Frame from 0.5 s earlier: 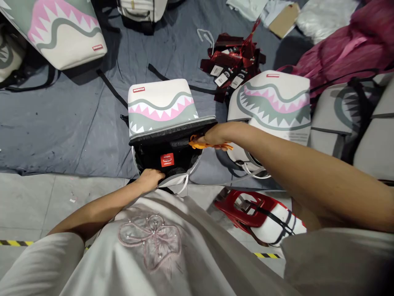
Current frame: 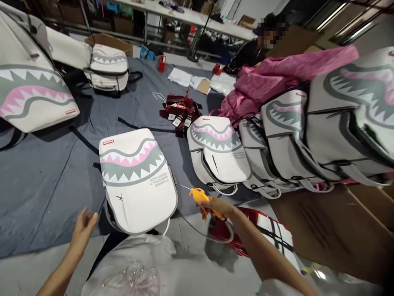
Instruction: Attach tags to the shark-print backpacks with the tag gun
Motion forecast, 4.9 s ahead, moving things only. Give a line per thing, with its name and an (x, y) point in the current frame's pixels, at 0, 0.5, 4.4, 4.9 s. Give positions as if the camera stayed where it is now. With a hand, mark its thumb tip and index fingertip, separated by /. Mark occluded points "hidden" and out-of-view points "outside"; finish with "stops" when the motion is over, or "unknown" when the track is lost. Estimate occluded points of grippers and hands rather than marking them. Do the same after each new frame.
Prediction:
orange tag gun with thin metal nozzle: (202, 198) (200, 184) (80, 154) (77, 169)
white shark-print backpack: (138, 181) (154, 176) (219, 138) (219, 138)
white shark-print backpack: (32, 86) (32, 86) (59, 178) (54, 177)
left hand: (96, 213)/(89, 206) (134, 188)/(129, 183) (44, 200)/(54, 198) (57, 197)/(56, 189)
right hand: (193, 202)/(196, 206) (187, 182)/(187, 175) (75, 162)/(89, 159) (71, 168)/(87, 162)

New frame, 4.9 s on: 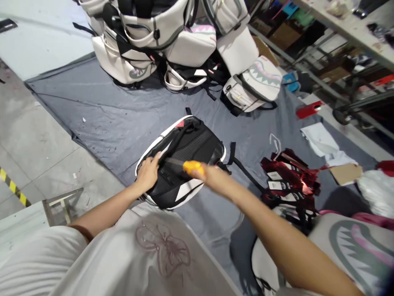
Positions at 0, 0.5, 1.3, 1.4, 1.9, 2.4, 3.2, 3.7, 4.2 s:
orange tag gun with thin metal nozzle: (193, 168) (228, 184) (244, 223) (227, 231) (180, 220) (177, 209) (186, 216) (185, 223) (183, 221)
left hand: (158, 167)/(159, 159) (183, 200)/(188, 183) (185, 189)/(187, 177) (176, 179)/(176, 171) (158, 161)/(162, 168) (155, 154)/(164, 167) (156, 160)/(162, 169) (149, 157)/(157, 168) (157, 167)/(158, 170)
right hand: (196, 167)/(201, 167) (230, 183)/(236, 183) (233, 228)/(237, 229) (224, 234)/(228, 235) (179, 224)/(182, 229) (177, 214)/(181, 216) (183, 218)/(184, 221) (182, 225)/(182, 226) (179, 222)/(181, 226)

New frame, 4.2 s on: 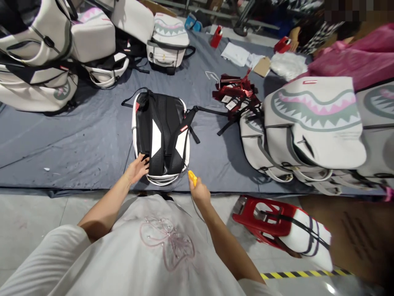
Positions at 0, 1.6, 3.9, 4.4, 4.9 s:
orange tag gun with thin metal nozzle: (193, 178) (188, 203) (191, 176) (188, 169) (188, 175)
white shark-print backpack: (161, 137) (171, 137) (177, 145) (181, 147) (178, 148)
left hand: (143, 154)/(147, 156) (172, 190)/(175, 190) (181, 128)/(178, 134) (177, 121)/(172, 127) (179, 120)/(174, 124)
right hand: (191, 180)/(194, 182) (187, 205)/(185, 203) (189, 174)/(188, 181) (192, 166)/(184, 173) (188, 170)/(181, 179)

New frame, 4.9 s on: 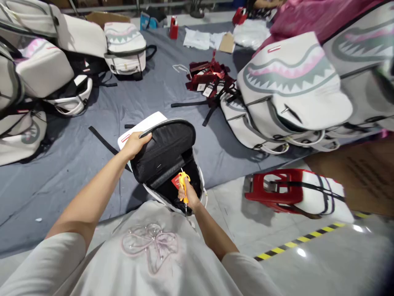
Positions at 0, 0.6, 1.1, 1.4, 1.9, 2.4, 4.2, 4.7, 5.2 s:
orange tag gun with thin metal nozzle: (183, 182) (183, 185) (218, 180) (202, 176) (170, 191) (172, 178) hidden (200, 141) (198, 144)
white shark-print backpack: (163, 161) (162, 159) (163, 165) (165, 165) (162, 160) (160, 153) (168, 147) (170, 145) (174, 144)
left hand: (152, 134)/(151, 137) (146, 132)/(147, 133) (147, 135)/(147, 138) (146, 136)/(147, 139) (148, 133)/(148, 136) (148, 129)/(146, 135) (219, 176)/(217, 181) (218, 185)/(217, 179) (209, 196)/(208, 191)
right hand: (182, 176)/(179, 188) (178, 181)/(179, 191) (212, 178)/(216, 190) (199, 172)/(209, 183) (175, 189)/(179, 186) (174, 182)/(179, 181) unknown

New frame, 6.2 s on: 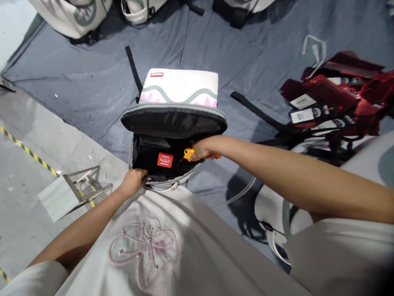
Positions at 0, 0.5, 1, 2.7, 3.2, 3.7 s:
orange tag gun with thin metal nozzle: (192, 155) (197, 158) hidden hidden (155, 160) (187, 173)
white shark-print backpack: (174, 127) (175, 125) (169, 132) (169, 105) (168, 100) (163, 97)
left hand: (149, 176)/(147, 178) (158, 176)/(160, 174) (147, 134)/(136, 112) (161, 90)/(155, 96) (147, 75)/(143, 84) (149, 65)/(141, 78)
right hand: (190, 160)/(200, 158) (198, 163)/(201, 163) unknown

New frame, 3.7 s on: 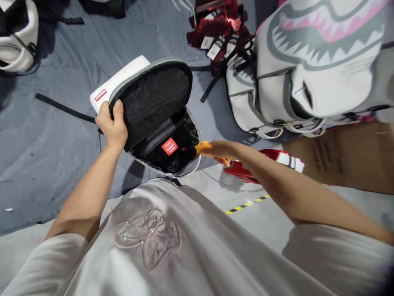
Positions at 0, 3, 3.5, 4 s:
white shark-print backpack: (150, 115) (169, 133) (171, 139) outside
left hand: (118, 100)/(116, 115) (171, 176)/(162, 173) (179, 182)/(157, 171) outside/(370, 78)

